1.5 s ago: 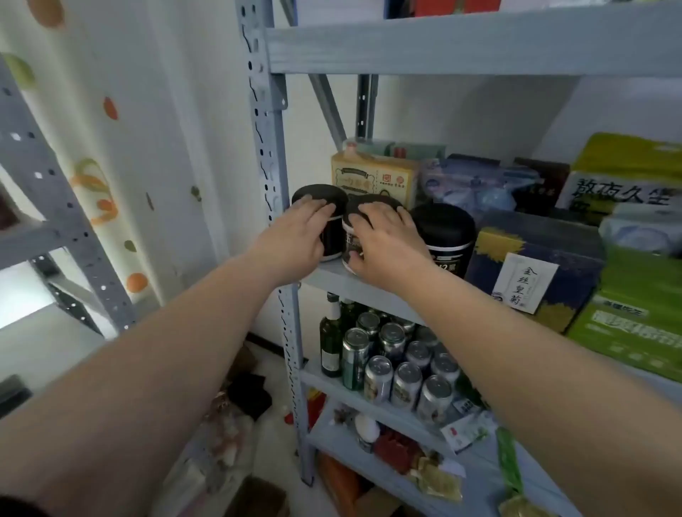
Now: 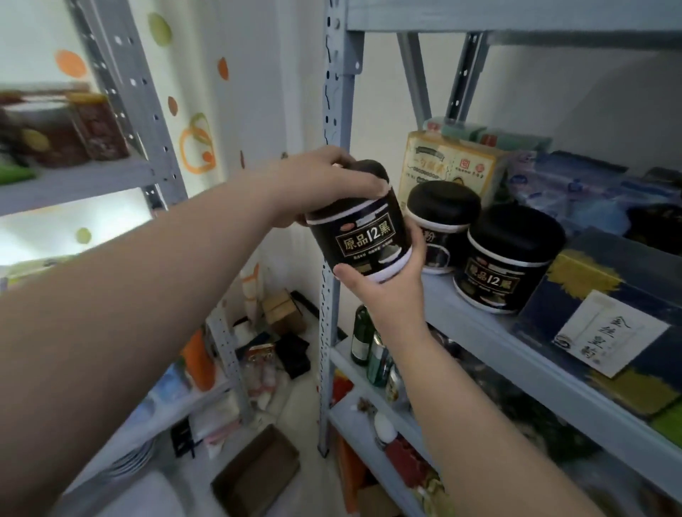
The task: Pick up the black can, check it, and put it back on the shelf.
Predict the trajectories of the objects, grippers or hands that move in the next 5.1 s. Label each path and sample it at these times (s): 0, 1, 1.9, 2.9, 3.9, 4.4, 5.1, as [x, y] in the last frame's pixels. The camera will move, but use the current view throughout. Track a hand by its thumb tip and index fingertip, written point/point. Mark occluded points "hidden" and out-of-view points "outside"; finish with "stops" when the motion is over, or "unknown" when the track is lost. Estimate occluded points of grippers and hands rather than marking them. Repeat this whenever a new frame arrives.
black jar with gold 12 label: [359, 226] [298, 285] [313, 330] [326, 327] [324, 347] [331, 341] [313, 342]
left hand: [385, 186]/[367, 171] [288, 294]/[298, 282] [275, 305]/[333, 324] [289, 326]/[304, 297] [293, 331]/[301, 299] [296, 309]/[315, 306] [273, 321]/[322, 335]
right hand: [336, 274]/[395, 219] [275, 344]/[336, 284] [322, 333]/[345, 296] [325, 351]/[370, 313] [361, 318]/[362, 300] [338, 354]/[361, 287] [409, 307]/[407, 281]

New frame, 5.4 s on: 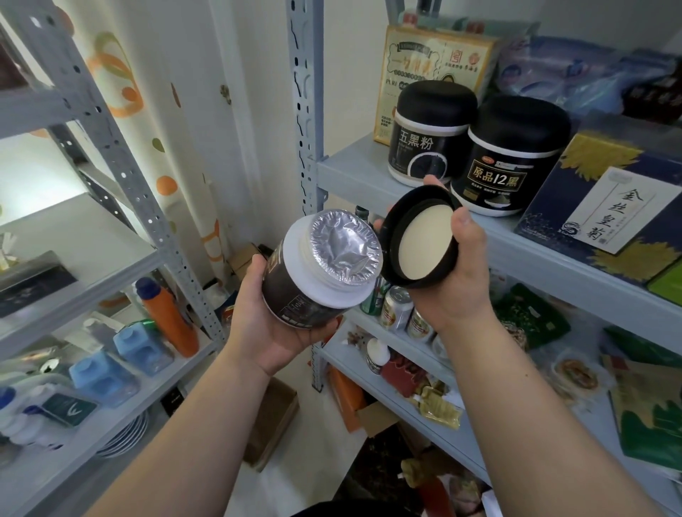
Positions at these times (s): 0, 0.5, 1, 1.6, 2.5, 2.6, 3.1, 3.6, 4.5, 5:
black jar with gold 12 label: [320, 270] [323, 264] [337, 271] [332, 276] [375, 262] [383, 256] [355, 214] [320, 125] [362, 100] [362, 100]
left hand: [268, 253]/[322, 260] [279, 244]/[308, 237] [292, 243]/[319, 242] [288, 251]/[300, 245] [339, 245]/[332, 229] [361, 253]/[338, 213] [323, 216]/[322, 196] [299, 161]/[315, 158] [359, 204]/[365, 155] [445, 104]/[445, 78]
right hand: [441, 204]/[414, 184] [373, 258]/[385, 191] [376, 280]/[381, 214] [379, 277]/[385, 207] [406, 261]/[405, 201] [409, 234]/[402, 209] [372, 169]/[370, 141] [295, 115]/[309, 52] [396, 124]/[408, 81] [483, 158]/[504, 103]

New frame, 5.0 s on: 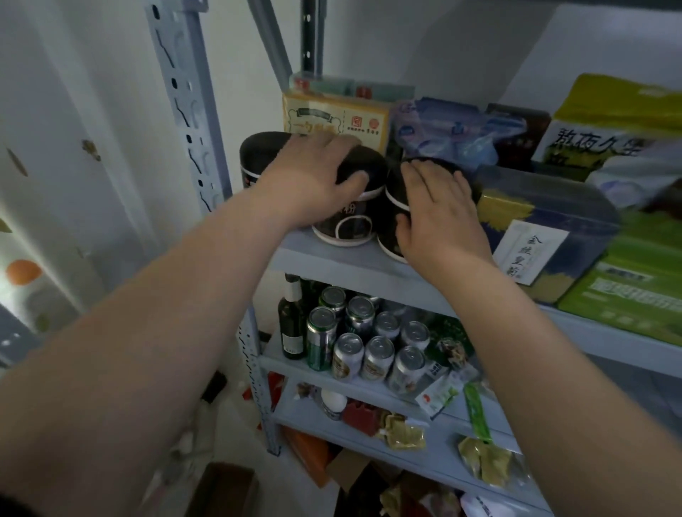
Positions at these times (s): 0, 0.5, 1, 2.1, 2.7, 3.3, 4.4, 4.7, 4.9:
black jar with white circle label: [348, 200] [346, 213] [356, 223] [313, 252] [312, 265] [314, 275] [292, 316] [273, 325] [259, 326]
left hand: [362, 175]/[353, 146] [383, 204]/[358, 165] [387, 189]/[359, 157] [272, 267]/[307, 260] [270, 273]/[312, 265] [292, 274]/[299, 264] [263, 319]/[251, 283] [240, 329]/[233, 293] [218, 327]/[223, 300]
right hand: [405, 217]/[411, 167] [420, 209]/[420, 151] [342, 282]/[398, 201] [323, 318]/[359, 245] [331, 325]/[365, 251] [355, 288]/[351, 254] [317, 323]/[319, 269] [300, 336]/[299, 283] [282, 348]/[279, 281]

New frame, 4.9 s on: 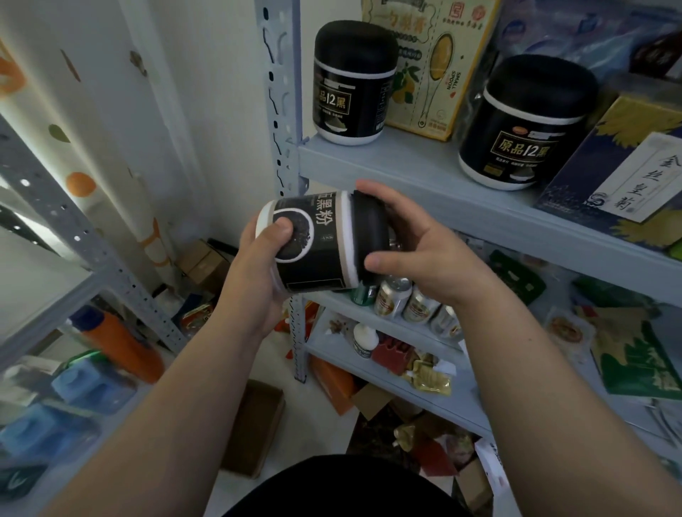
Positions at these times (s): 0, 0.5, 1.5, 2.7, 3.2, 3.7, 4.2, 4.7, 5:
black jar with white circle label: [324, 240] [320, 239] [311, 217] [317, 217] [313, 225] [316, 215] [373, 209] [413, 141] [421, 124]
left hand: [293, 228]/[288, 210] [278, 221]/[299, 220] [254, 196]/[298, 193] [274, 188]/[301, 193] [273, 199]/[293, 203] [291, 198]/[283, 186] [378, 216]/[337, 147] [379, 186]/[388, 144] [356, 121]/[379, 94]
right hand: [361, 255]/[358, 187] [323, 252]/[335, 175] [428, 141]/[403, 125] [337, 215]/[340, 152] [337, 205]/[334, 161] [355, 188]/[347, 167] [417, 156]/[398, 153] [413, 102]/[416, 26] [400, 90]/[411, 37]

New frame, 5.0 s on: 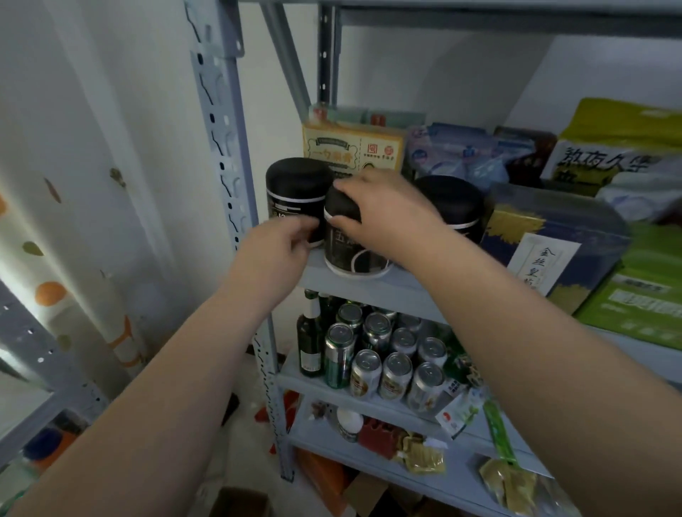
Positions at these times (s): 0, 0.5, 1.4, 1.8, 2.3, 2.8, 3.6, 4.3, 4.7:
black jar with white circle label: [357, 231] [362, 215] stops
black jar with gold 12 label: [451, 211] [451, 211] [433, 226] [424, 231] [420, 276] [404, 350] [506, 449] [522, 459] [495, 467]
left hand: [301, 239]/[318, 216] [317, 220]/[317, 165] [470, 211]/[454, 175] [475, 249]/[454, 175] [467, 278]/[420, 190] [366, 371]/[426, 359] [540, 514]/[568, 490] outside/[570, 484] [516, 503]/[551, 503]
right hand: [331, 216]/[336, 175] [349, 226]/[354, 172] [492, 276]/[519, 203] [495, 278]/[523, 206] [422, 359]/[481, 273] [432, 496]/[491, 367] outside/[619, 448] [651, 479]/[579, 469] outside/[616, 492]

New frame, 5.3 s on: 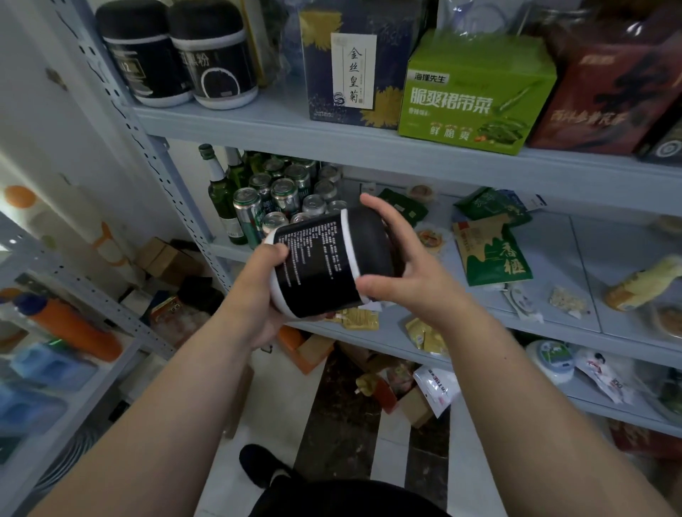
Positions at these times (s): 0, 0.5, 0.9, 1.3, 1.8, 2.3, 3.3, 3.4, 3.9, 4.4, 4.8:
black jar with gold 12 label: [334, 262] [323, 268] [315, 267] [272, 268] [261, 254] [283, 268] [278, 296] [277, 296] [264, 304] [288, 307] [296, 270]
left hand: [293, 255]/[312, 240] [288, 267]/[283, 224] [258, 251]/[298, 258] [223, 263]/[289, 260] [196, 243]/[233, 213] [212, 243]/[262, 240] [215, 263]/[250, 272] [215, 262]/[250, 273] [200, 273]/[241, 275] [233, 282]/[269, 290] [241, 259]/[309, 273]
right hand: [355, 276]/[362, 199] [344, 229]/[334, 217] [342, 274]/[348, 196] [421, 222]/[374, 179] [370, 224]/[385, 153] [312, 272]/[323, 190] [306, 298]/[300, 229] [305, 300]/[301, 231] [288, 294]/[280, 238] [304, 255]/[296, 246] [322, 223]/[315, 196]

